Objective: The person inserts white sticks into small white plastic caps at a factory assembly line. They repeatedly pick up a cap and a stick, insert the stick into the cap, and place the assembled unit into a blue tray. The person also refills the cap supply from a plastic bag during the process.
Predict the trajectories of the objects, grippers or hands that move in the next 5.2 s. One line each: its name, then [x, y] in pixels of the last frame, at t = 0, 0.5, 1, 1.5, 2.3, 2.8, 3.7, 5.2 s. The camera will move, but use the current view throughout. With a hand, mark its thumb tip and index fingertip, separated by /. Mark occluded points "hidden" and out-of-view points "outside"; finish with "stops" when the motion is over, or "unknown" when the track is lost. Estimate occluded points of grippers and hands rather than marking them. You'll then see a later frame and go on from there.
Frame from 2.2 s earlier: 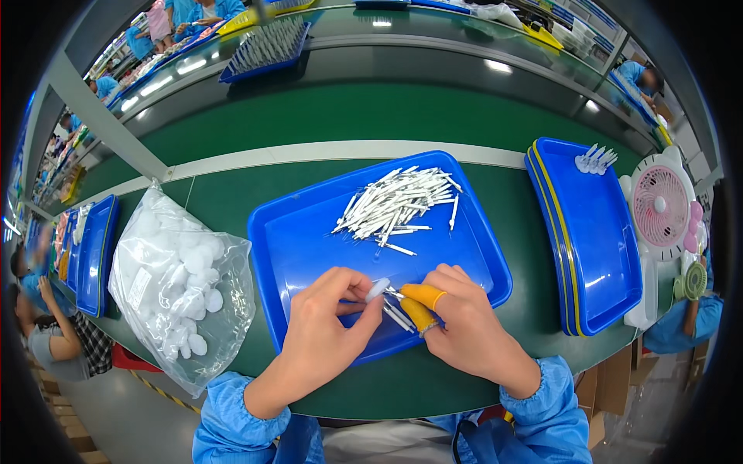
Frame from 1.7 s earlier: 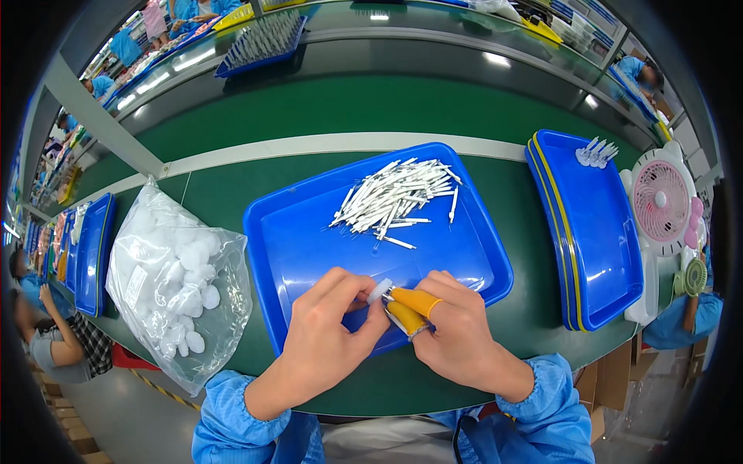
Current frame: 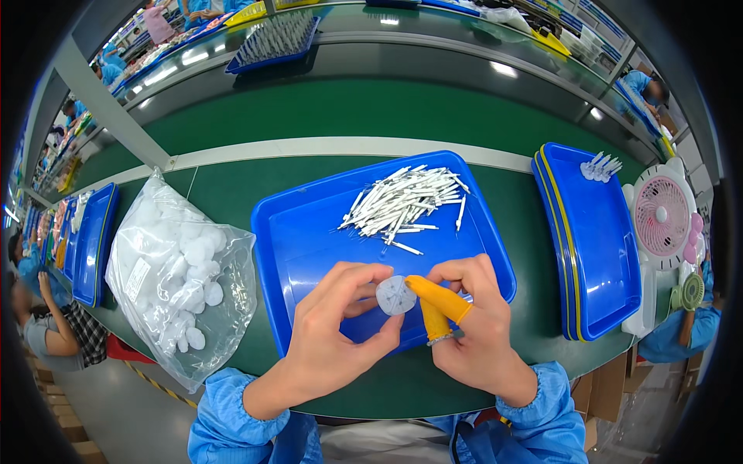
round white plastic cap: [396, 295] [393, 294] [402, 302] [397, 300] [395, 296] [399, 299] [404, 311] hidden
left hand: [390, 319]/[389, 273] [391, 318]/[387, 271] [401, 326]/[401, 275] [399, 322]/[395, 273] [398, 320]/[389, 267] [398, 326]/[394, 275] [400, 342]/[393, 270] [300, 326]/[293, 309]
right hand: [437, 324]/[414, 292] [443, 330]/[415, 297] [440, 327]/[408, 297] [445, 332]/[414, 300] [448, 340]/[418, 307] [437, 347]/[407, 319] [432, 331]/[430, 304] [411, 241]/[410, 231]

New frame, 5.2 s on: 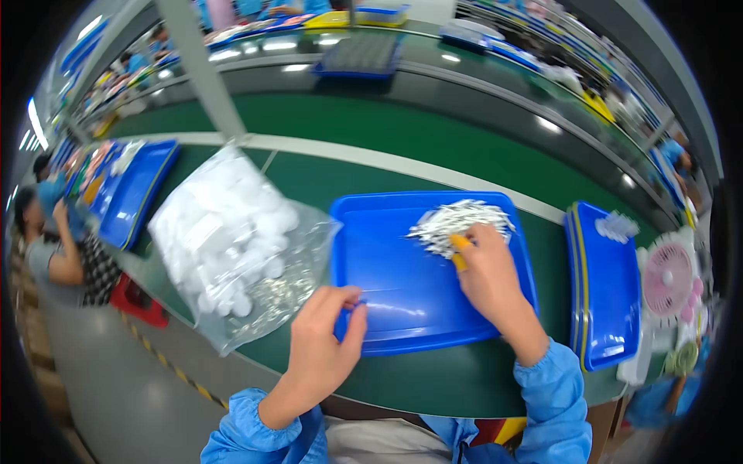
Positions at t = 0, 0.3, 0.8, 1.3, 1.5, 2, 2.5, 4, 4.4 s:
clear plastic bag of caps: [234, 244] [231, 236] [220, 228] [224, 215] [223, 215] [218, 217] [225, 229] stops
handful of white caps: hidden hidden hidden hidden hidden [232, 223] [254, 230] [375, 251] [375, 251]
left hand: [357, 311]/[355, 294] [259, 296]/[236, 268] [218, 257]/[179, 258] [223, 235]/[187, 236] [224, 233]/[190, 232] [222, 229]/[204, 226] [236, 237]/[232, 226] [242, 306]/[231, 285] [279, 317]/[266, 296]
right hand: [458, 260]/[458, 252] [328, 320]/[313, 294] [247, 230]/[266, 185] [250, 214]/[273, 184] [250, 210]/[266, 181] [244, 225]/[247, 196] [262, 229]/[259, 209] [291, 307]/[284, 299] [291, 265]/[282, 248]

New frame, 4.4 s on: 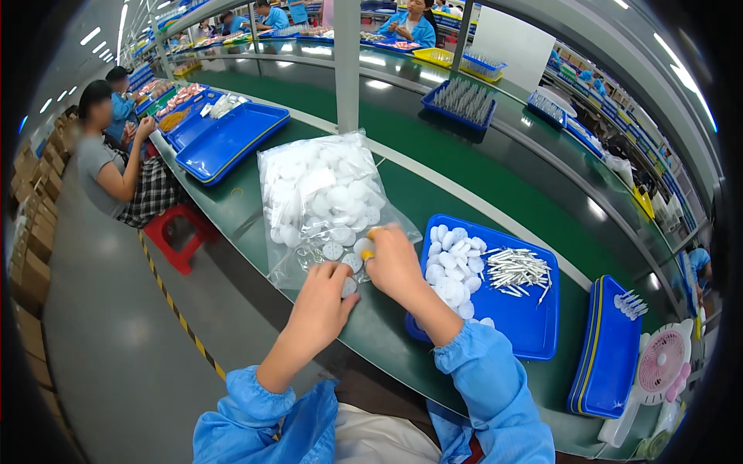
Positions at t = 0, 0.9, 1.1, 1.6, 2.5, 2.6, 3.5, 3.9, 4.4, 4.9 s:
round white plastic cap: [486, 325] [486, 325] [486, 325] [486, 325] [486, 325] [486, 325] [508, 294] [506, 300] [503, 302] [505, 308]
small handful of white caps: [346, 285] [324, 248] [324, 254] hidden hidden hidden hidden hidden hidden hidden
small handful of white caps: [363, 247] [341, 248] [338, 253] [466, 225] hidden hidden hidden hidden hidden hidden
thin white stick: hidden hidden hidden hidden [499, 293] [496, 294] [497, 317] [498, 319] [500, 319] [493, 322]
left hand: [352, 295]/[349, 273] [326, 258]/[327, 229] [323, 260]/[325, 237] [432, 298]/[444, 270] [444, 296]/[454, 267] [466, 319]/[475, 301] [488, 306]/[493, 297] [484, 313]/[485, 304] [480, 315]/[482, 305] [482, 324]/[487, 313]
right hand: [374, 256]/[370, 239] [338, 270]/[346, 256] [333, 271]/[344, 256] [464, 238]/[464, 218] [497, 318]/[497, 306] [501, 309]/[502, 300] [499, 347]/[502, 318] [500, 351]/[502, 324] [499, 352]/[502, 326] [491, 351]/[496, 333]

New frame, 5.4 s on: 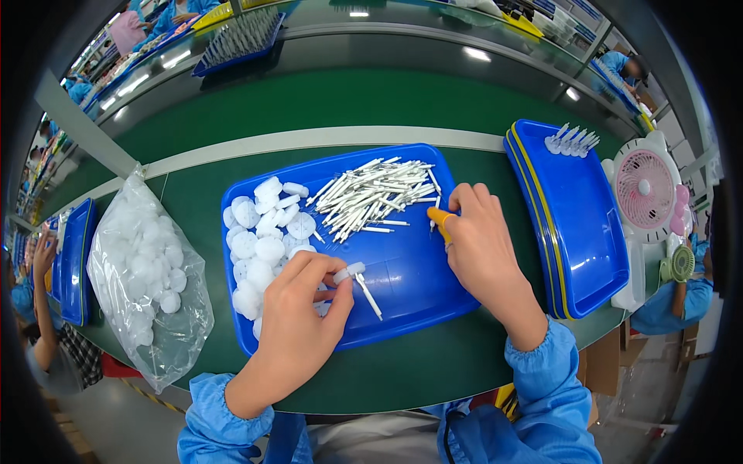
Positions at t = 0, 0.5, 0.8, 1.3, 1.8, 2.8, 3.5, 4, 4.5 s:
round white plastic cap: [349, 273] [358, 281] [359, 281] [359, 279] [362, 281] [316, 259] [355, 282] [359, 285] [336, 270]
thin white stick: [369, 297] [384, 315] [388, 312] [382, 309] [370, 301] [347, 285] [378, 313] [370, 303] [362, 293]
thin white stick: [435, 209] [373, 291] [377, 289] [379, 287] [373, 287] [351, 279] [383, 308] [374, 300] [365, 291]
thin white stick: hidden hidden hidden hidden hidden [384, 257] [379, 290] [372, 291] [364, 287]
left hand: [346, 283]/[346, 272] [359, 292]/[357, 279] [359, 290]/[359, 281] [357, 292]/[359, 275] [363, 297]/[358, 282] [321, 267]/[315, 258] [357, 295]/[356, 278] [361, 300]/[355, 286] [341, 286]/[337, 270]
right hand: [449, 233]/[442, 221] [406, 307]/[379, 284] [412, 318]/[393, 295] [414, 316]/[391, 288] [401, 323]/[389, 301] [410, 269]/[401, 252] [420, 323]/[395, 291] [401, 325]/[394, 311] [406, 296]/[392, 281]

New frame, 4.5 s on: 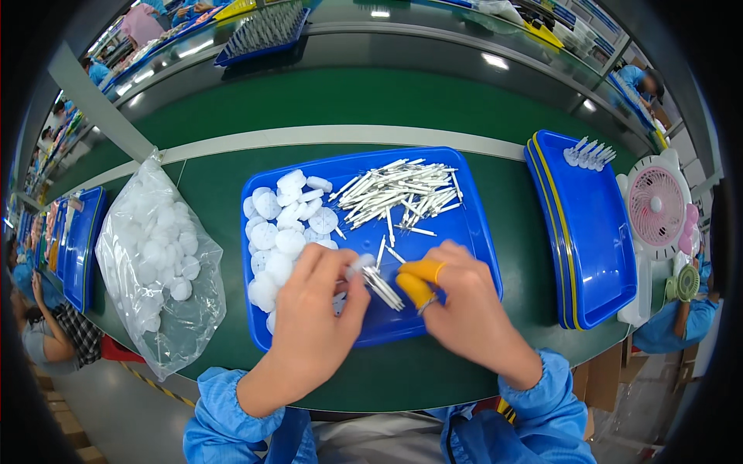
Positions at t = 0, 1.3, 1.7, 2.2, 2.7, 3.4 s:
round white plastic cap: [360, 266] [380, 280] [378, 287] [389, 271] [393, 284] [391, 282]
thin white stick: [397, 256] [394, 286] [390, 292] hidden hidden hidden
left hand: [361, 283]/[358, 266] [379, 295]/[373, 281] [378, 302]/[374, 287] [389, 299]/[385, 257] [395, 312]/[394, 262] [396, 309]/[388, 260]
right hand: [424, 297]/[412, 280] [420, 315]/[404, 293] [416, 317]/[397, 291] [420, 310]/[414, 285] [427, 320]/[411, 274] [438, 333]/[411, 292]

